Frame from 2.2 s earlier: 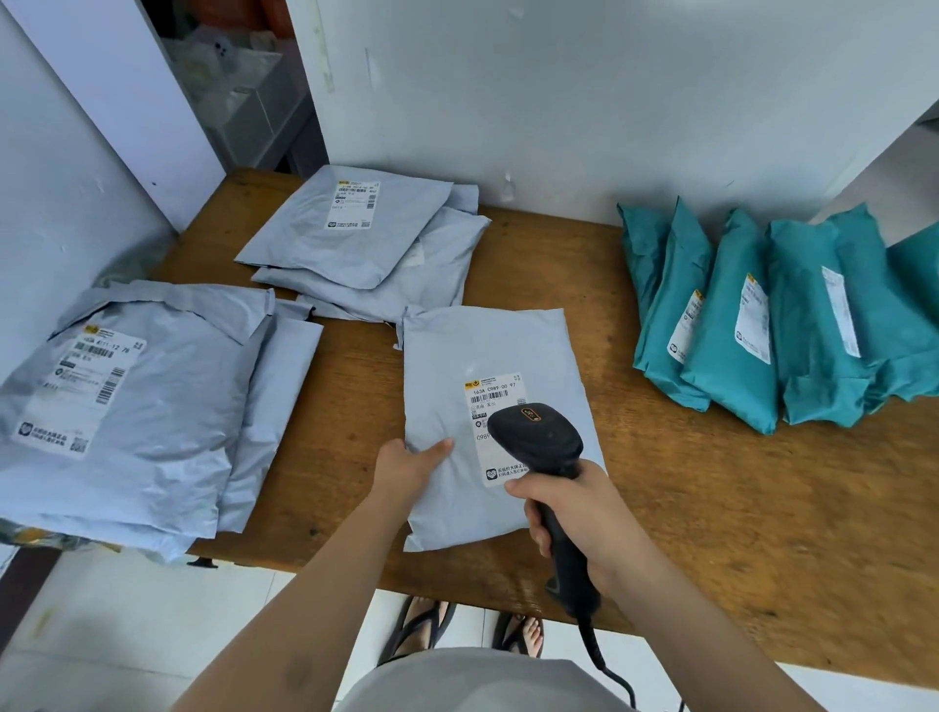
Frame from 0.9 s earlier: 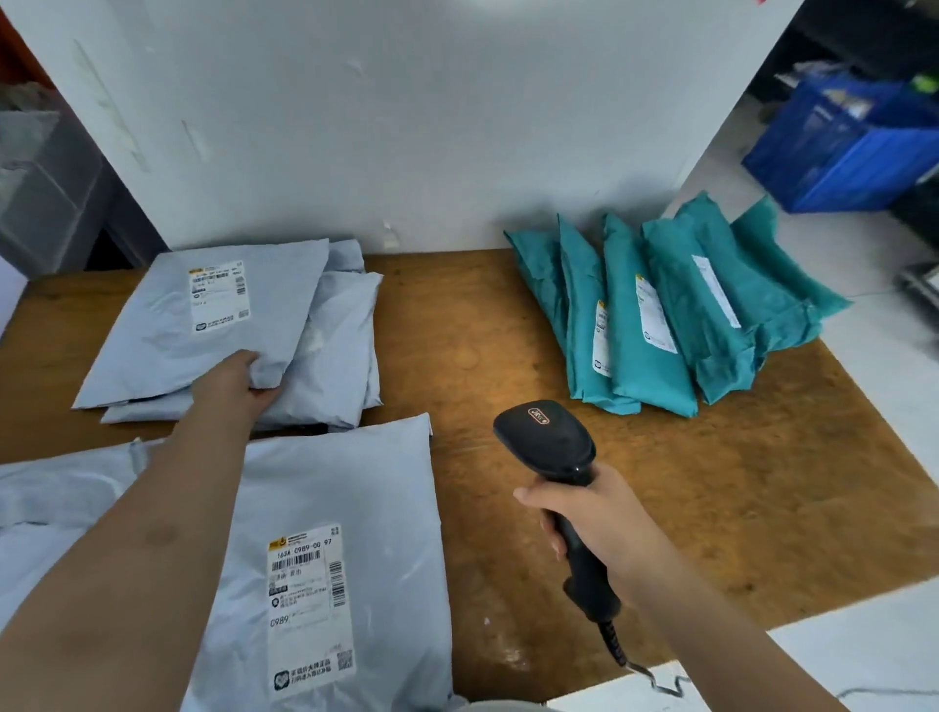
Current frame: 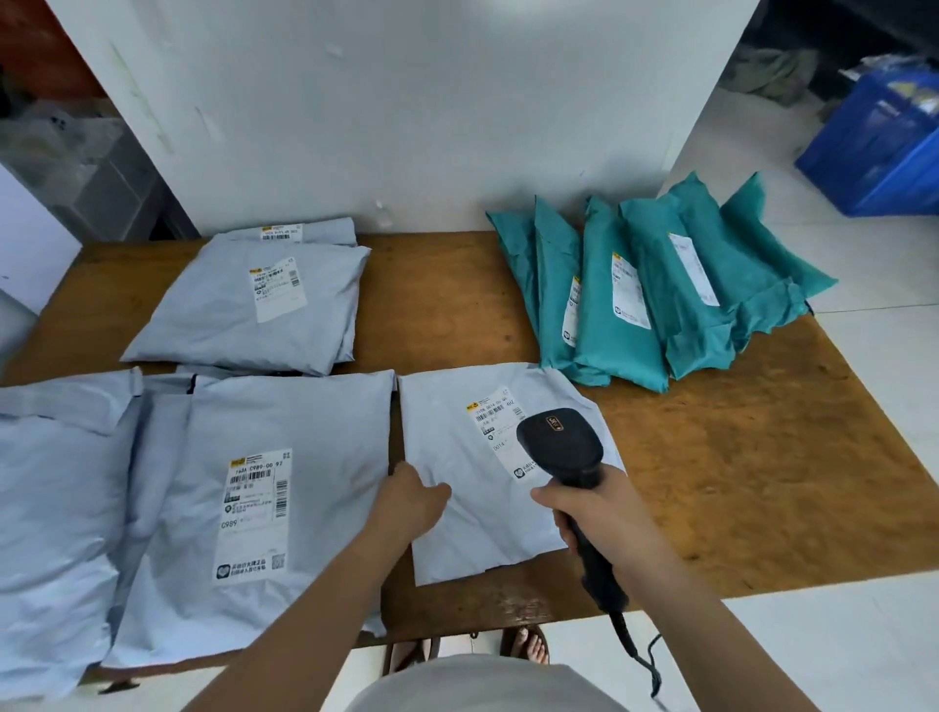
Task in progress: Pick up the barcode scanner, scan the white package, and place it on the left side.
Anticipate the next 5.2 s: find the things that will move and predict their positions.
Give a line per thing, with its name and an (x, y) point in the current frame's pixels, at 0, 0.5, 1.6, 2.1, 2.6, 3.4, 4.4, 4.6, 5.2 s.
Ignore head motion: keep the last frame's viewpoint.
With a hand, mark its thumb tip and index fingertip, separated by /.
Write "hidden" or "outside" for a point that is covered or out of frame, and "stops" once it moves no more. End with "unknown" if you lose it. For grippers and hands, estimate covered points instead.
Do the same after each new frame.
black barcode scanner: (577, 492) (569, 483) (568, 452) (498, 448) (460, 419) (507, 421) (622, 528) (614, 518) (625, 525)
white mailer package: (499, 470) (499, 468) (419, 453) (330, 493) (283, 483) (277, 493) stops
white mailer package: (257, 308) (257, 308) (257, 308) (257, 308) (257, 308) (291, 261) (512, 475) stops
left hand: (445, 483)/(426, 485) (438, 493)/(413, 493) (360, 425)/(362, 419) (247, 467)/(203, 497) (216, 412)/(166, 383) (289, 258)/(286, 249) (471, 553)/(438, 531) (465, 555)/(421, 533) (479, 541)/(416, 528)
right hand: (533, 494)/(554, 507) (526, 488)/(542, 498) (521, 452)/(544, 469) (454, 454)/(482, 472) (421, 423)/(441, 441) (467, 418)/(485, 439) (579, 533)/(611, 557) (571, 523)/(594, 536) (583, 533)/(604, 542)

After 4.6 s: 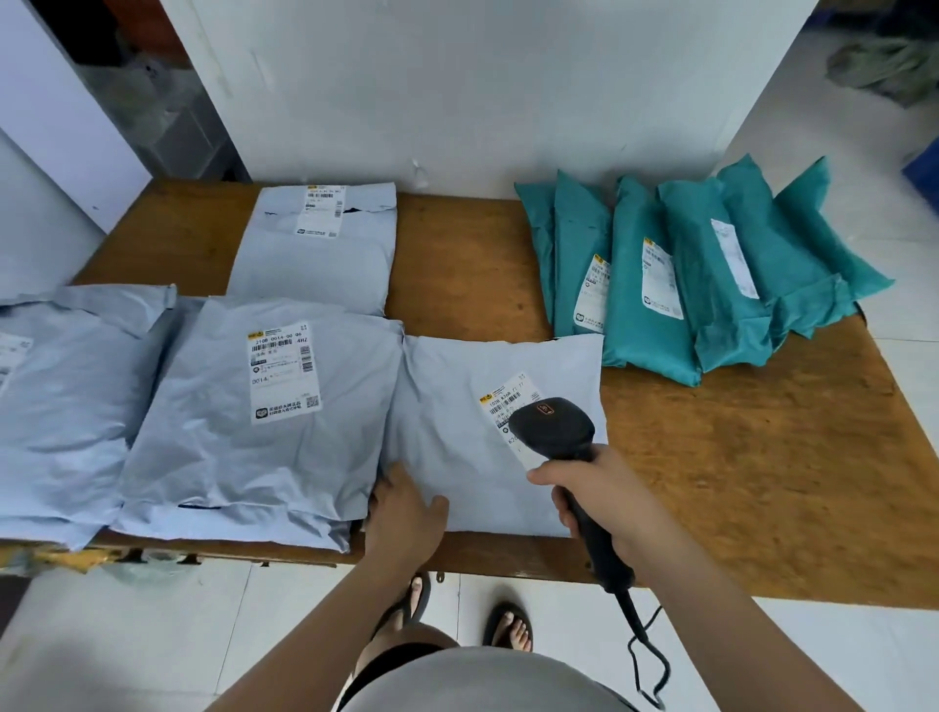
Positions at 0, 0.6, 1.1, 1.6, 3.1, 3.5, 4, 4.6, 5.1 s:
black barcode scanner: (572, 477) (582, 487) (580, 491) (589, 494) (459, 389) (455, 392) (464, 371) (461, 368) (667, 441)
white mailer package: (491, 433) (494, 436) (494, 434) (502, 443) (227, 432) (276, 406) (264, 398) stops
white mailer package: (315, 252) (315, 252) (315, 252) (315, 252) (315, 252) (315, 252) (321, 247) (350, 191) (520, 424)
left hand: (436, 499)/(399, 473) (452, 489)/(397, 468) (454, 490)/(401, 471) (468, 467)/(434, 466) (286, 340)/(240, 361) (317, 305)/(296, 295) (284, 262)/(260, 273) (329, 204)/(331, 176) (472, 458)/(488, 437)
right hand: (529, 475)/(548, 490) (540, 487)/(559, 499) (539, 497)/(564, 516) (549, 499)/(572, 516) (424, 388)/(436, 411) (422, 391)/(434, 417) (432, 369)/(442, 389) (428, 363)/(435, 382) (625, 421)/(641, 443)

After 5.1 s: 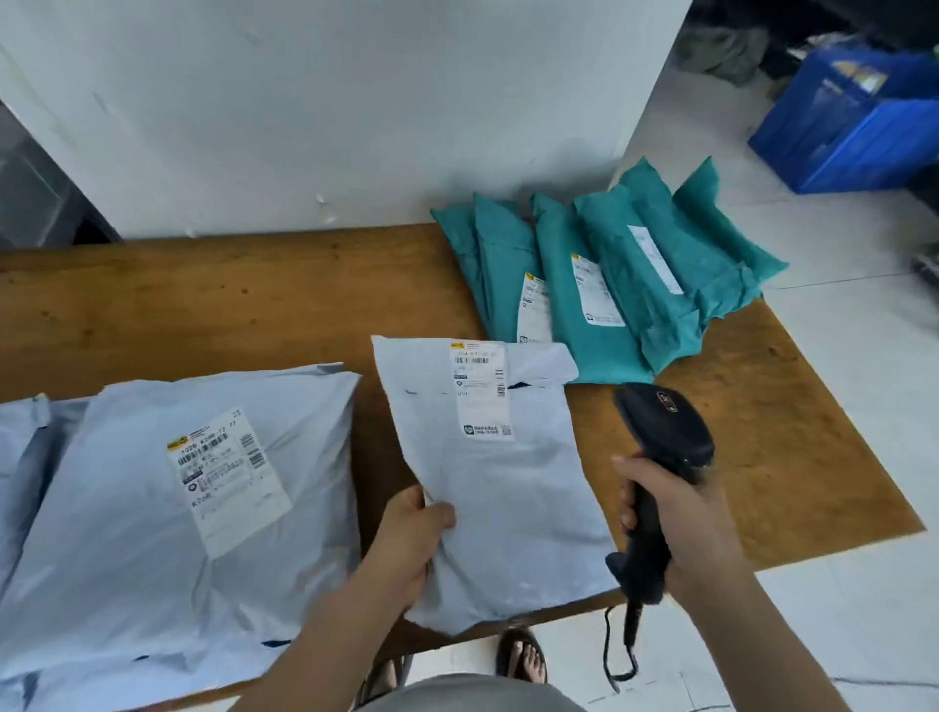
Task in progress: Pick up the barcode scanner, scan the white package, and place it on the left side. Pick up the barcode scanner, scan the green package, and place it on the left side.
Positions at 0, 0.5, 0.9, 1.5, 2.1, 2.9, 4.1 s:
black barcode scanner: (656, 482) (599, 519) (566, 508) (565, 523) (570, 515) (451, 464) (748, 408)
white mailer package: (496, 473) (508, 515) (506, 517) (505, 522) (471, 535) (198, 528) (426, 432)
green mailer package: (587, 291) (587, 291) (587, 291) (587, 291) (587, 291) (587, 291) (589, 388)
left hand: (455, 523)/(467, 496) (475, 540)/(447, 529) (470, 539)/(439, 523) (467, 541)/(445, 526) (407, 545)/(421, 521) (299, 410)/(244, 364) (579, 454)/(567, 469)
right hand: (608, 463)/(634, 491) (555, 524)/(579, 535) (521, 508)/(540, 517) (522, 528)/(543, 539) (518, 517)/(546, 534) (400, 459)/(428, 503) (701, 409)/(741, 430)

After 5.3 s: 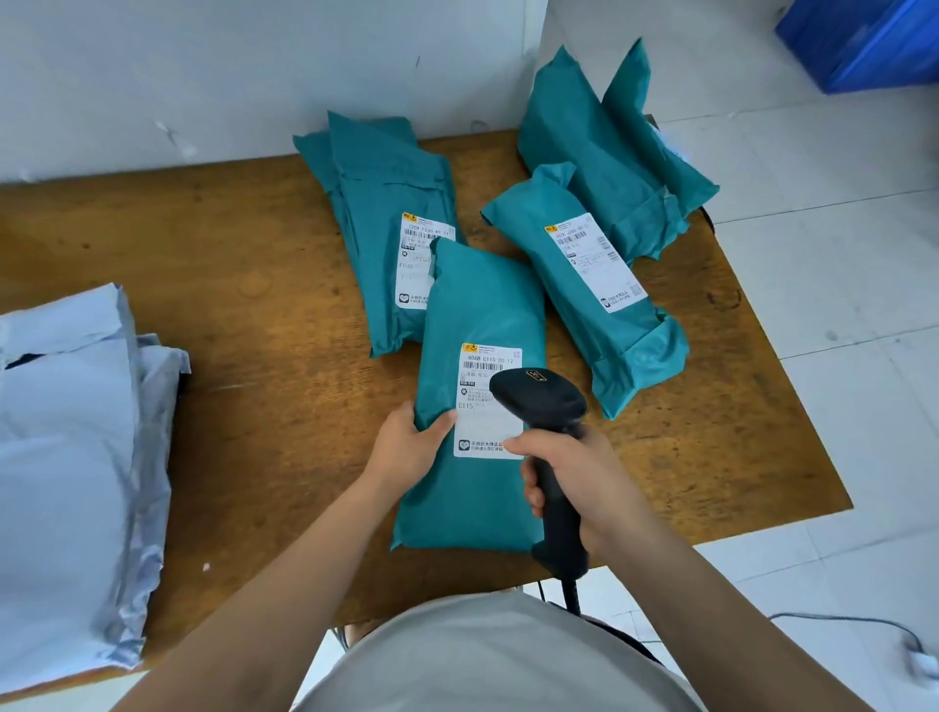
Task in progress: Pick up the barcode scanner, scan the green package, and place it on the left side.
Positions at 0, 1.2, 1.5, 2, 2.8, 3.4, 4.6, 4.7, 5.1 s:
black barcode scanner: (550, 452) (578, 408) (609, 430) (518, 460) (519, 470) (490, 443) (535, 403) (524, 409) (516, 439)
green mailer package: (477, 399) (265, 313) stops
green mailer package: (396, 235) (396, 235) (416, 264) (420, 402) (427, 394) (281, 476) (261, 476) stops
green mailer package: (320, 164) (320, 164) (320, 164) (320, 164) (320, 164) (320, 164) (425, 323) (435, 368) (435, 386)
left hand: (454, 408)/(440, 408) (400, 316)/(351, 316) (413, 341)/(411, 339) (402, 452)/(383, 443) (401, 423)/(403, 417) (249, 511)/(171, 461) (426, 387)/(434, 374) (430, 449)/(428, 438) (408, 428)/(390, 426)
right hand: (502, 443)/(517, 454) (526, 402)/(548, 425) (557, 418)/(580, 443) (466, 465)/(503, 492) (468, 467)/(497, 490) (439, 449)/(466, 463) (484, 402)/(519, 427) (475, 409)/(512, 429) (466, 444)/(490, 451)

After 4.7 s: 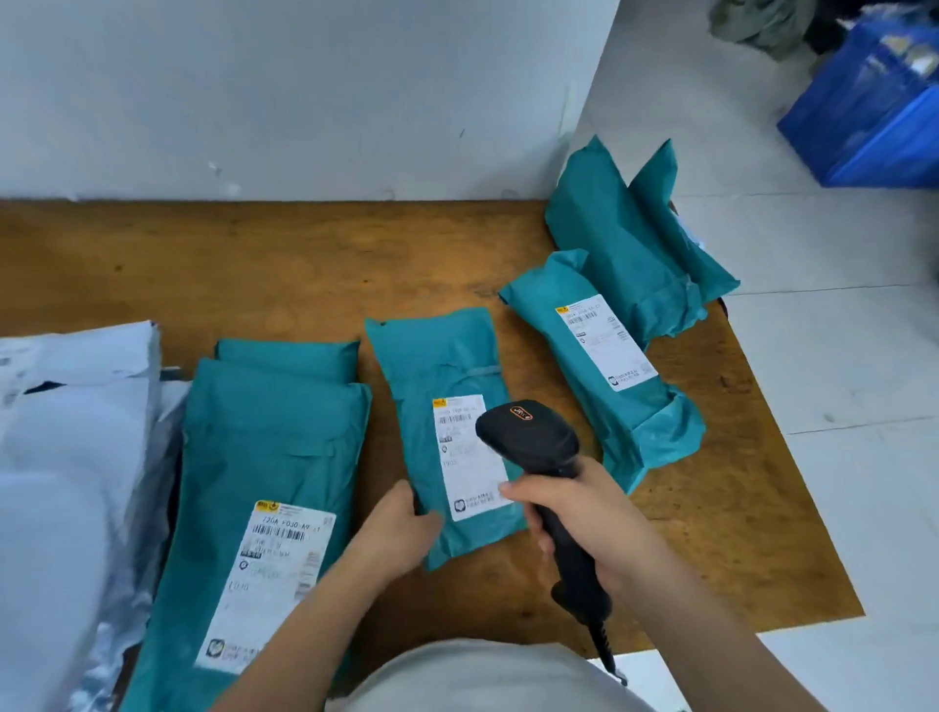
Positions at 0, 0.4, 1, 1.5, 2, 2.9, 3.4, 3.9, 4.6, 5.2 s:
black barcode scanner: (549, 492) (537, 521) (536, 527) (539, 544) (538, 488) (526, 498) (679, 493) (800, 523) (562, 502) (575, 503)
green mailer package: (452, 429) (448, 447) (449, 449) (448, 449) (282, 534) (266, 527) (253, 517) stops
green mailer package: (605, 364) (605, 364) (605, 364) (605, 364) (605, 364) (605, 364) (605, 364) (604, 384) (465, 475) (444, 485)
left hand: (439, 513)/(436, 499) (417, 487)/(398, 482) (439, 482)/(419, 483) (435, 506)/(434, 494) (191, 544)/(175, 478) (190, 527)/(156, 456) (540, 421)/(512, 400) (622, 401)/(598, 398) (468, 506)/(452, 491) (442, 508)/(406, 516)
right hand: (498, 486)/(536, 512) (484, 521)/(510, 532) (484, 526)/(488, 529) (486, 544)/(502, 555) (485, 481)/(511, 494) (472, 489)/(498, 510) (618, 474)/(647, 502) (736, 498)/(768, 525) (504, 499)/(534, 520) (518, 496)/(548, 519)

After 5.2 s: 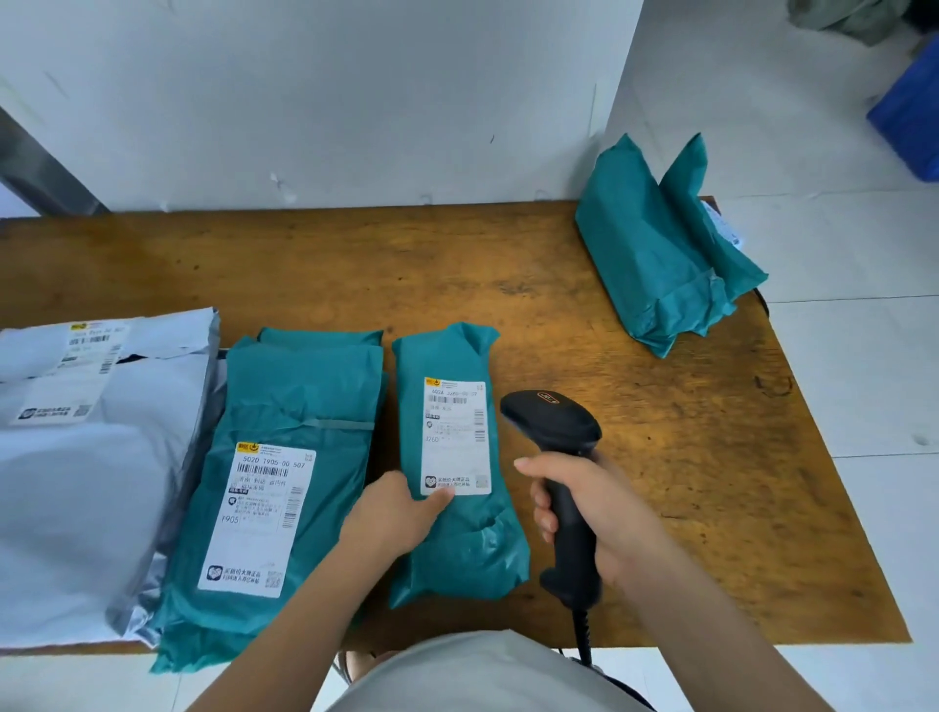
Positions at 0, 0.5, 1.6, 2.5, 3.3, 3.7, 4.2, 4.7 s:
black barcode scanner: (563, 477) (758, 462) (706, 484) (678, 527) (630, 493) (749, 460) (931, 539) (722, 465)
green mailer package: (646, 247) (646, 247) (573, 449) (563, 453) (442, 481) (433, 453) stops
small green mailer package: (709, 217) (709, 217) (709, 217) (709, 217) (709, 217) (709, 217) (685, 244) (591, 437)
left hand: (451, 484)/(421, 491) (643, 339)/(611, 356) (549, 534)/(522, 521) (572, 471)/(543, 487) (402, 455)/(350, 415) (631, 317)/(611, 278) (688, 322)/(685, 300) (574, 429)/(562, 416)
right hand: (510, 468)/(535, 489) (694, 441)/(721, 470) (640, 466)/(676, 496) (611, 507)/(641, 542) (565, 484)/(605, 518) (678, 445)/(709, 477) (842, 500)/(889, 544) (662, 450)/(686, 477)

